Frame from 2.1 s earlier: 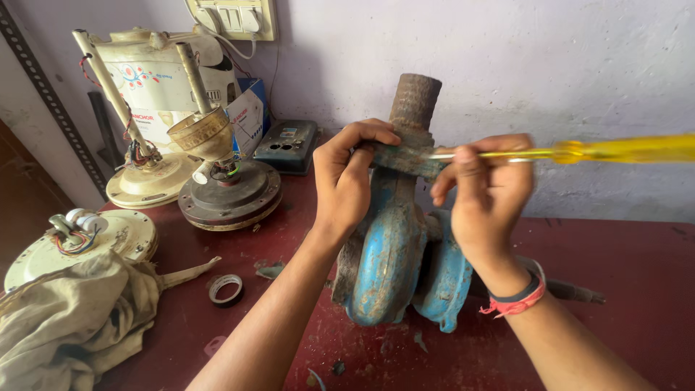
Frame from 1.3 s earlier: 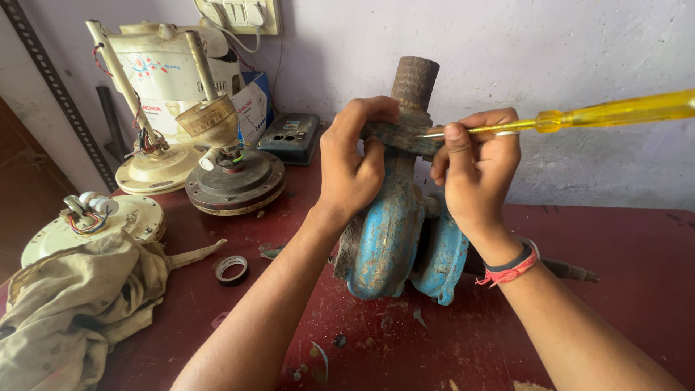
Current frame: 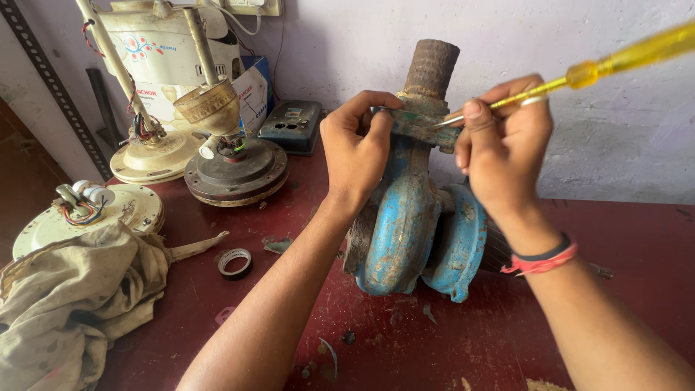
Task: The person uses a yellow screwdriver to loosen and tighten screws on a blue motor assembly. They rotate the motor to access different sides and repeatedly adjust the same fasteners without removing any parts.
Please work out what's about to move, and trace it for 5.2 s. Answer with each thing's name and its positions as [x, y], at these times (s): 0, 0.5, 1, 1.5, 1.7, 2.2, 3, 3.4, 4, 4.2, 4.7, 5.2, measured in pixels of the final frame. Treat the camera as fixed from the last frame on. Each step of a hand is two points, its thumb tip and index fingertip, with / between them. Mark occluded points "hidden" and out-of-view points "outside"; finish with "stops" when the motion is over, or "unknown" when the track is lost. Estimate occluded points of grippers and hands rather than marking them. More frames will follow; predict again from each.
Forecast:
yellow screwdriver: [578, 76] [600, 64] [595, 73] [570, 69] [569, 65] [574, 61] [532, 66] [524, 115] [383, 357] [377, 352] [386, 355] [386, 355]
green sandpaper strip: [278, 245] [278, 245] [278, 245] [278, 245] [278, 245] [278, 245] [278, 245] [278, 245] [299, 256] [292, 252] [382, 107] [429, 112]
left hand: [381, 115]/[398, 104] [381, 116]/[399, 108] [382, 116]/[400, 107] [382, 114]/[400, 106] [381, 114]/[400, 105] [380, 114]/[399, 105] [383, 101]/[400, 92] [317, 111]/[322, 107] [288, 262]/[290, 245] [291, 254]/[295, 243] [376, 106]/[361, 74] [422, 94]/[413, 83]
right hand: [473, 99]/[490, 105] [484, 89]/[502, 97] [483, 89]/[501, 97] [468, 97]/[487, 102] [468, 95]/[486, 97] [469, 95]/[485, 98] [462, 109]/[472, 110] [486, 178]/[483, 174] [407, 366]/[401, 349] [404, 361]/[402, 346] [412, 357]/[418, 359] [482, 64]/[472, 78]

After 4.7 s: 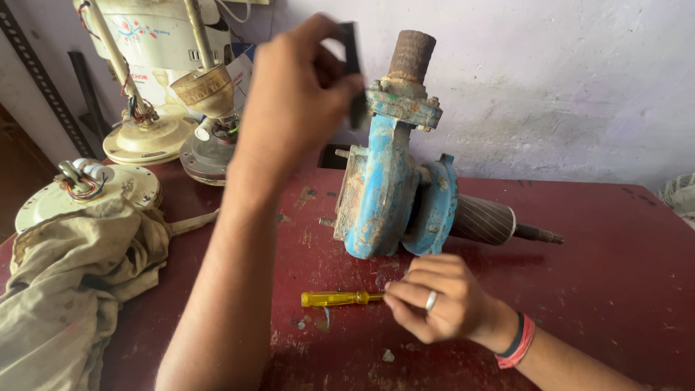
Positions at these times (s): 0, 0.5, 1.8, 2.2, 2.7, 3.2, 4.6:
green sandpaper strip: [353, 74] [384, 83] [398, 101] [396, 99] [392, 98] [386, 97] [383, 90]
left hand: [352, 81]/[339, 52] [391, 71]/[383, 61] [398, 99]/[388, 89] [394, 96]/[383, 83] [396, 95]/[345, 65] [386, 93]/[357, 80] [402, 99]/[344, 77]
right hand: [385, 293]/[391, 294] [443, 46]/[435, 59] [407, 111]/[428, 99] [410, 107]/[435, 81] [405, 105]/[429, 78] [401, 106]/[426, 78] [404, 112]/[412, 81]

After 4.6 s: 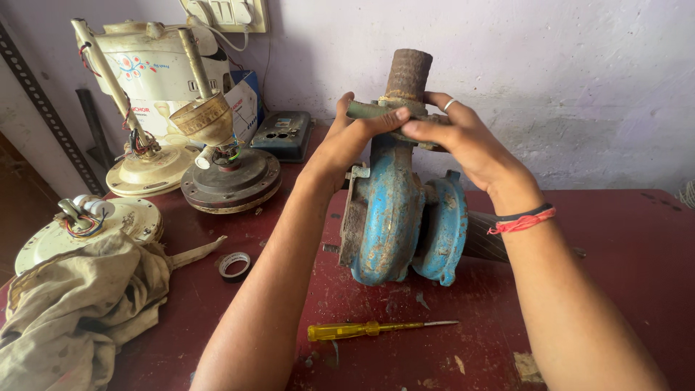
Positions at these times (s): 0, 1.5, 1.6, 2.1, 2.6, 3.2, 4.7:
green sandpaper strip: [382, 113] [393, 114] [391, 111] [388, 111] [387, 118] [394, 119] [394, 123]
left hand: [402, 118]/[342, 98] [385, 116]/[361, 96] [378, 107]/[365, 94] [379, 105]/[358, 96] [377, 111]/[363, 105] [387, 122]/[348, 105] [386, 122]/[347, 104]
right hand: [405, 131]/[411, 99] [401, 122]/[395, 104] [394, 122]/[394, 106] [393, 124]/[396, 110] [394, 124]/[394, 109] [404, 122]/[396, 101] [402, 120]/[398, 104]

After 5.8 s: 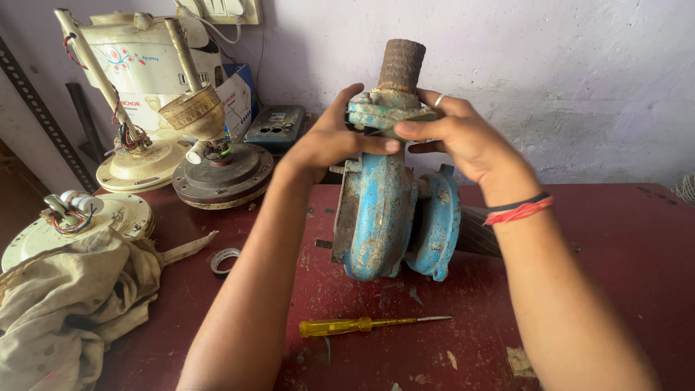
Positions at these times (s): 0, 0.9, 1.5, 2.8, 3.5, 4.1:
green sandpaper strip: [393, 133] [378, 121] [380, 118] [398, 118] [396, 132] [369, 117]
left hand: [395, 152]/[356, 86] [386, 148]/[361, 87] [377, 129]/[359, 89] [391, 135]/[348, 72] [391, 146]/[354, 83] [371, 131]/[357, 75]
right hand: [402, 128]/[398, 100] [386, 119]/[390, 102] [388, 116]/[392, 106] [407, 119]/[404, 97] [403, 117]/[399, 100] [388, 116]/[392, 98]

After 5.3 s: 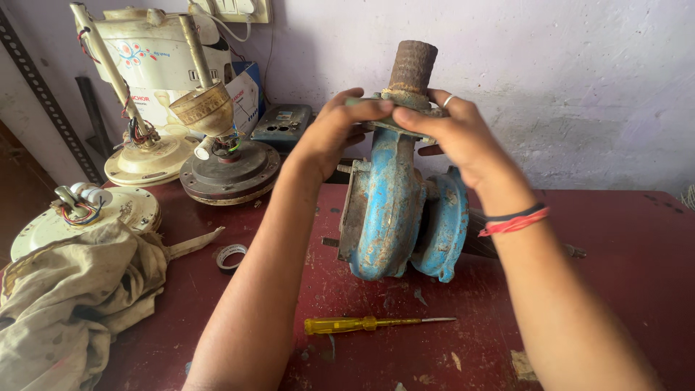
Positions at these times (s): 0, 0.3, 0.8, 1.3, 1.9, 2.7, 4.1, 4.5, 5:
green sandpaper strip: [386, 112] [394, 115] [390, 113] [384, 110] [383, 113] [401, 119] [385, 136] [361, 126] [379, 156]
left hand: [384, 107]/[360, 90] [391, 113]/[368, 95] [393, 115]/[363, 94] [393, 114]/[371, 97] [379, 105]/[365, 94] [392, 124]/[367, 91] [370, 147]/[348, 89] [343, 129]/[342, 85] [352, 153]/[361, 139]
right hand: [400, 118]/[408, 100] [414, 121]/[412, 99] [414, 121]/[411, 101] [410, 123]/[408, 101] [396, 118]/[405, 102] [413, 124]/[411, 98] [392, 149]/[406, 99] [423, 131]/[473, 64] [408, 236]/[399, 205]

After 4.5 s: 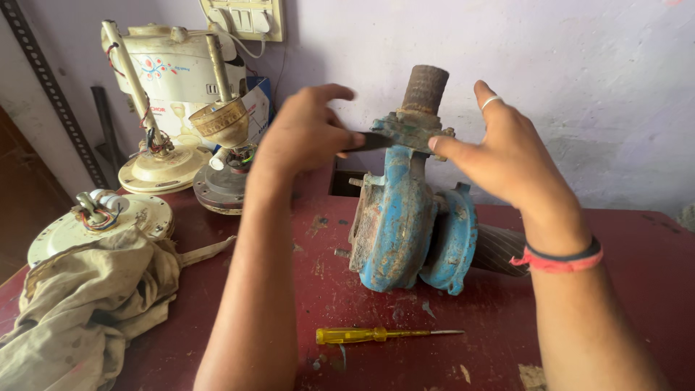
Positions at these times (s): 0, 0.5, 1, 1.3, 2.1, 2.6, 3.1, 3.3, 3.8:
yellow screwdriver: [382, 335] [382, 335] [382, 335] [389, 334] [572, 135] [522, 94] [486, 125] [517, 117] [528, 132]
green sandpaper strip: [372, 141] [390, 170] [384, 304] [382, 322] stops
left hand: [358, 144]/[357, 103] [369, 168]/[377, 155] [405, 278]/[433, 238] [421, 224]/[438, 171] [417, 180]/[408, 108] [428, 179]/[402, 106] stops
right hand: [433, 148]/[480, 86] [421, 246]/[412, 217] [410, 340]/[422, 344] [420, 342]/[417, 331] [542, 176]/[524, 181] [468, 125]/[479, 121] [454, 151]/[457, 147] [465, 135]/[471, 140] [469, 141]/[480, 142]

